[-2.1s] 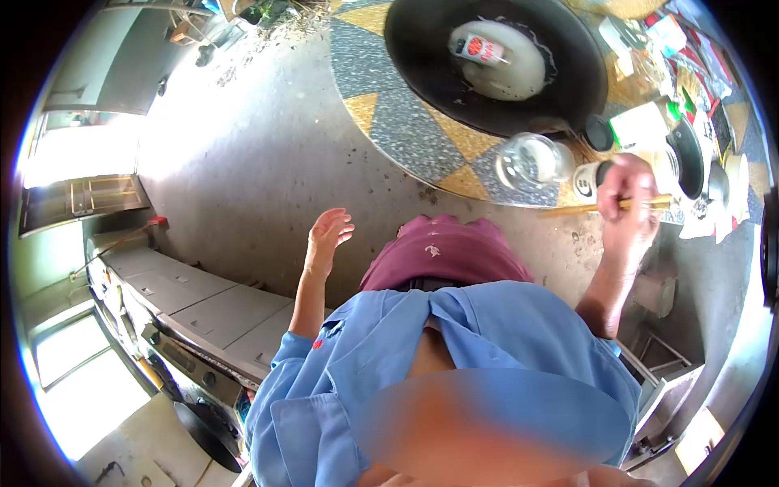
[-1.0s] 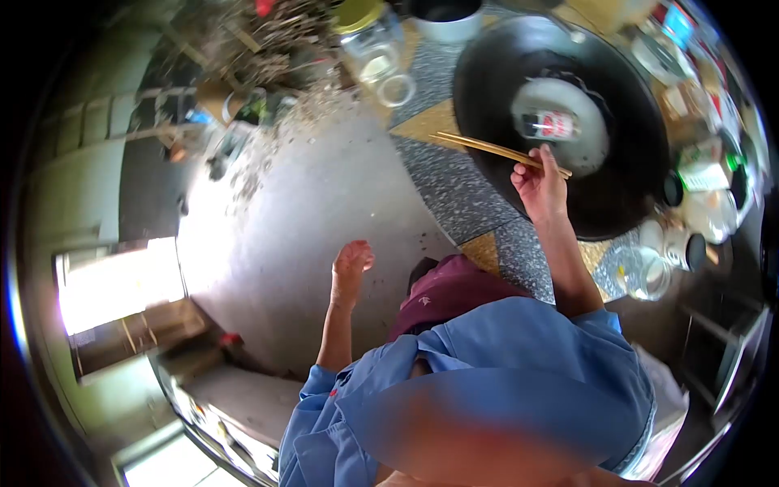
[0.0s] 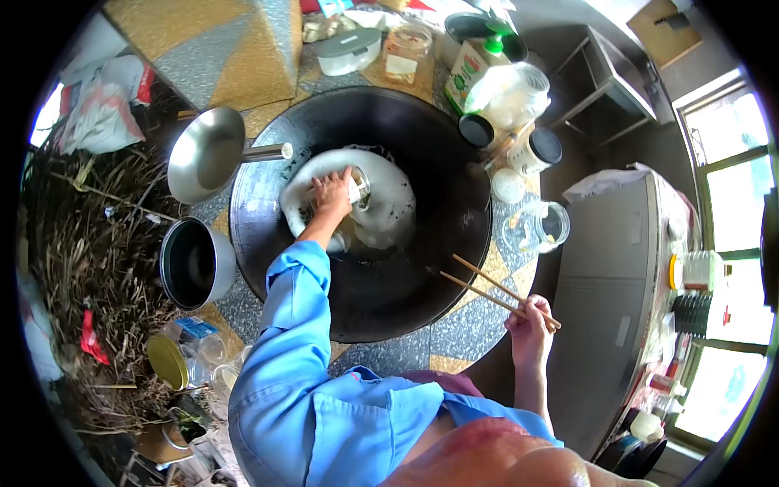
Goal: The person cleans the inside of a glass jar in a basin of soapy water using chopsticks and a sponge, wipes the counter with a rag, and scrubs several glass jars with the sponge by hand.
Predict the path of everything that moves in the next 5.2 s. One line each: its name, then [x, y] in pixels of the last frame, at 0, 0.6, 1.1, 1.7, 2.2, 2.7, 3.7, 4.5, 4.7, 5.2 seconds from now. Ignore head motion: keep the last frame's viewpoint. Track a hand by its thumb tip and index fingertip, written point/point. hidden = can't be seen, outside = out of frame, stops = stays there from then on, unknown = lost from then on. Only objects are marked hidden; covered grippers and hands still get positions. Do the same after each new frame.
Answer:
pair of wooden chopsticks: [500, 292] [502, 265] [399, 272] [400, 270] [413, 261] [411, 264] [408, 295] [407, 279] [414, 302] [389, 272]
jar with red and white label: [349, 187] [382, 230] [371, 272] [359, 268] [366, 252] [357, 257] [356, 283] [338, 264] [345, 280] [357, 278]
yellow-brown sponge rag: hidden hidden hidden [353, 291] [359, 281] [356, 285] [351, 316] [346, 302] [345, 299] [343, 293]
left hand: [345, 203]/[348, 166] [391, 254]/[374, 210] [383, 302]/[371, 253] [329, 271]/[335, 262] [326, 258]/[330, 244] [323, 263]/[330, 255] [325, 267]/[340, 266] [296, 279]/[306, 261] [310, 269]/[329, 271] [344, 301]/[321, 273]
right hand: [533, 303]/[531, 302] [545, 269]/[534, 269] [398, 275]/[396, 275] [421, 256]/[414, 260] [420, 249]/[413, 255] [424, 255]/[418, 259] [410, 292]/[400, 294] [412, 269]/[400, 273] [409, 307]/[394, 310] [417, 261]/[408, 263]

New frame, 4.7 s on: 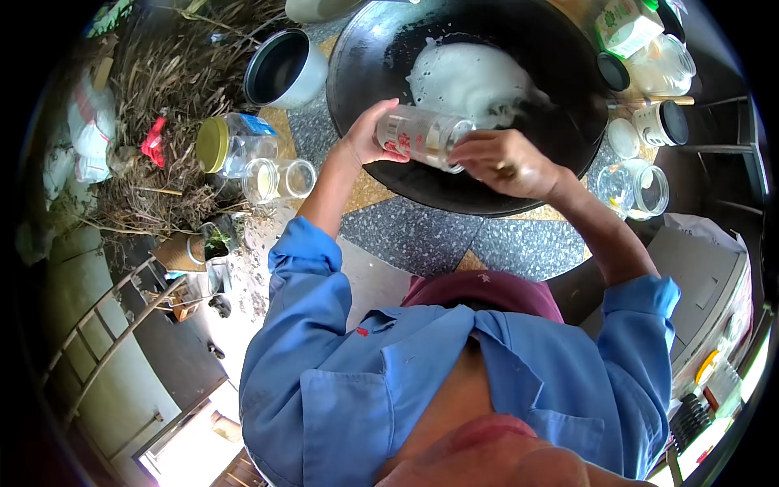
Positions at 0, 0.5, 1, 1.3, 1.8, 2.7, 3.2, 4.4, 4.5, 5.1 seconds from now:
pair of wooden chopsticks: [481, 161] [471, 140] [481, 130] [473, 159] [474, 142] [494, 148] [518, 139] [512, 108] [515, 114] [552, 112]
jar with red and white label: [425, 138] [437, 134] [419, 117] [418, 144] [424, 125] [422, 133] [410, 127] [422, 95] [426, 95] [443, 87]
yellow-brown sponge rag: [414, 139] [416, 138] [388, 117] [398, 138] [418, 138] [454, 140] [444, 138] [475, 90] [477, 88] [524, 85]
left hand: [394, 99]/[412, 113] [411, 136]/[402, 103] [371, 96]/[392, 90] [390, 110]/[409, 120] [406, 138]/[382, 97] [387, 129]/[390, 110] [388, 125]/[379, 91] [396, 78]/[396, 78] [403, 79]/[402, 81] [414, 78]/[394, 77]
right hand: [473, 164]/[456, 157] [504, 145]/[494, 142] [493, 125]/[479, 127] [468, 165]/[454, 161] [498, 138]/[485, 137] [490, 144]/[476, 142] [530, 129]/[514, 131] [524, 116]/[519, 111] [516, 122]/[516, 115] [552, 117]/[551, 108]

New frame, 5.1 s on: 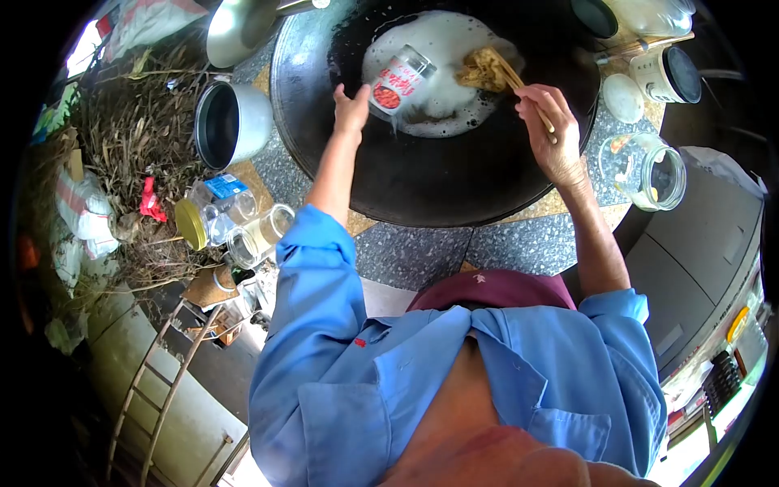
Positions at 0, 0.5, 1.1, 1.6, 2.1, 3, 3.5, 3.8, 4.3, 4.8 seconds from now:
pair of wooden chopsticks: [525, 96] [533, 106] [531, 101] [534, 104] [541, 107] [545, 104] [537, 123] [527, 139] [552, 185] hidden
jar with red and white label: [400, 80] [442, 52] [440, 71] [434, 73] [399, 73] [412, 113] [402, 138] [407, 149] [434, 187] [458, 354]
left hand: [364, 82]/[344, 84] [456, 78]/[427, 42] [444, 92]/[443, 47] [448, 85]/[437, 45] [412, 92]/[415, 49] [406, 107]/[403, 83] [371, 117]/[418, 115] [375, 130]/[419, 127] [445, 232]/[375, 153] [389, 381]/[411, 282]
right hand: [526, 103]/[522, 91] [556, 121]/[544, 114] [559, 111]/[545, 105] [562, 113]/[547, 108] [566, 118]/[552, 112] [583, 120]/[565, 107] [576, 136]/[556, 124] [555, 147]/[539, 143] [565, 200]/[559, 193] [563, 185]/[554, 179]

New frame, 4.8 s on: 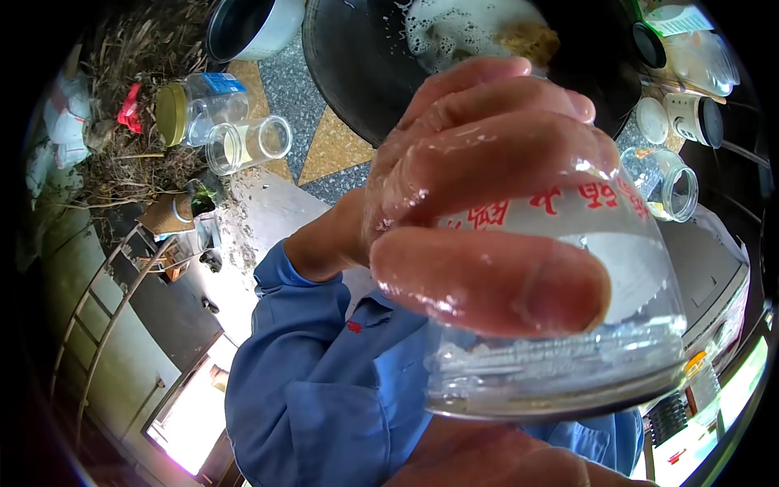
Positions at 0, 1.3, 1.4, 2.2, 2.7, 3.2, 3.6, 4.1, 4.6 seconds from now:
pair of wooden chopsticks: hidden [601, 125] [598, 127] [590, 162] [587, 182] [572, 83] [574, 87] [570, 95] [578, 108]
jar with red and white label: [548, 286] [486, 32] [483, 39] [455, 72] [455, 92] [433, 82] [439, 71] [446, 97] [435, 43]
left hand: [524, 294]/[579, 145] [498, 41]/[481, 3] [494, 51]/[478, 8] [452, 61]/[449, 34] [441, 55]/[483, 73] [447, 93]/[417, 22] [451, 109]/[408, 10] [439, 64]/[458, 63] [447, 47]/[467, 17]
right hand: [600, 167]/[590, 159] [631, 154]/[618, 150] [630, 154]/[616, 148] [587, 204]/[587, 193] [581, 225]/[581, 215] [583, 76]/[578, 85] [596, 92]/[586, 89] [608, 105]/[592, 101] [609, 122]/[595, 120]

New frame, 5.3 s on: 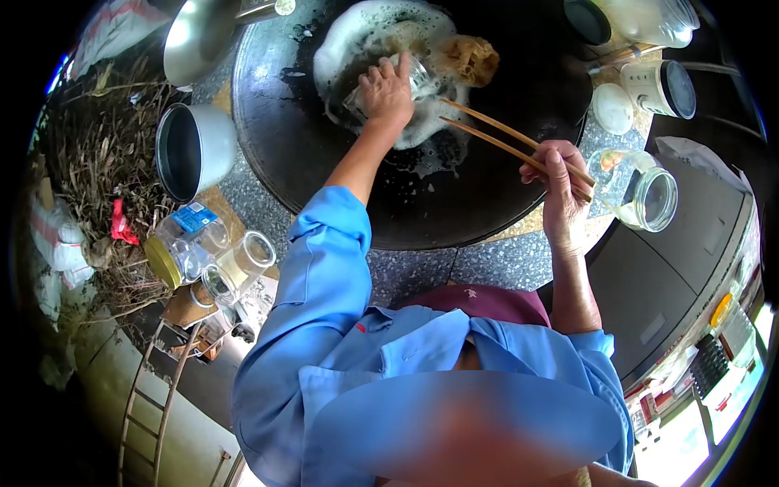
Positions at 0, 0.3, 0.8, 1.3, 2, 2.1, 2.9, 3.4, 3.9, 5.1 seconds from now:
pair of wooden chopsticks: [517, 145] [520, 147] [523, 147] [538, 134] [538, 137] [540, 141] [550, 177] [556, 192] [533, 185] [545, 202]
jar with red and white label: [389, 88] [387, 89] [410, 87] [399, 119] [389, 184] [391, 189] [410, 213] [323, 214] [223, 212] [220, 206]
left hand: [413, 98]/[400, 51] [403, 88]/[398, 46] [419, 104]/[412, 56] [409, 129]/[384, 84] [359, 170]/[403, 161] [358, 178]/[404, 169] [404, 228]/[395, 181] [354, 250]/[263, 225] [244, 218]/[195, 241] [405, 110]/[414, 90]
right hand: [557, 150]/[541, 152] [563, 154]/[546, 154] [568, 162]/[550, 160] [584, 167]/[565, 162] [599, 219]/[579, 208] [600, 236]/[581, 222] [566, 321]/[551, 308] [555, 336]/[544, 319] [511, 324]/[503, 310] [553, 278]/[545, 266]

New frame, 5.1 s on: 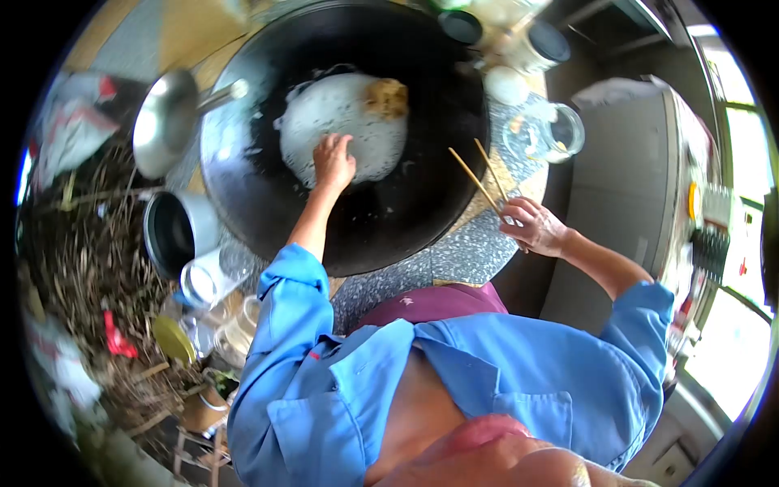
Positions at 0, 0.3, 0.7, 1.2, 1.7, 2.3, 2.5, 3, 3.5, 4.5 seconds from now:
yellow-brown sponge rag: [385, 99] [385, 99] [385, 99] [385, 99] [385, 99] [385, 99] [369, 98] [335, 143] [329, 145] [378, 139]
wide clear glass jar with yellow label scraps: [544, 133] [544, 133] [544, 133] [544, 133] [404, 155] [294, 200] [280, 216] [296, 211] [314, 178] [352, 147]
left hand: [347, 156]/[350, 138] [375, 163]/[379, 145] [348, 189]/[350, 173] [339, 219]/[337, 204] [342, 209]/[348, 170] [262, 238]/[263, 204] [245, 245]/[257, 199] [252, 241]/[270, 198] [274, 201]/[286, 179] [329, 129]/[323, 134]
right hand: [518, 237]/[505, 229] [512, 232]/[504, 228] [526, 224]/[505, 221] [535, 152]/[551, 132] [426, 169]/[435, 137] [312, 103]/[314, 98] [362, 108]/[364, 88] [347, 152]/[330, 147] [338, 137]/[322, 126] [367, 124]/[376, 130]

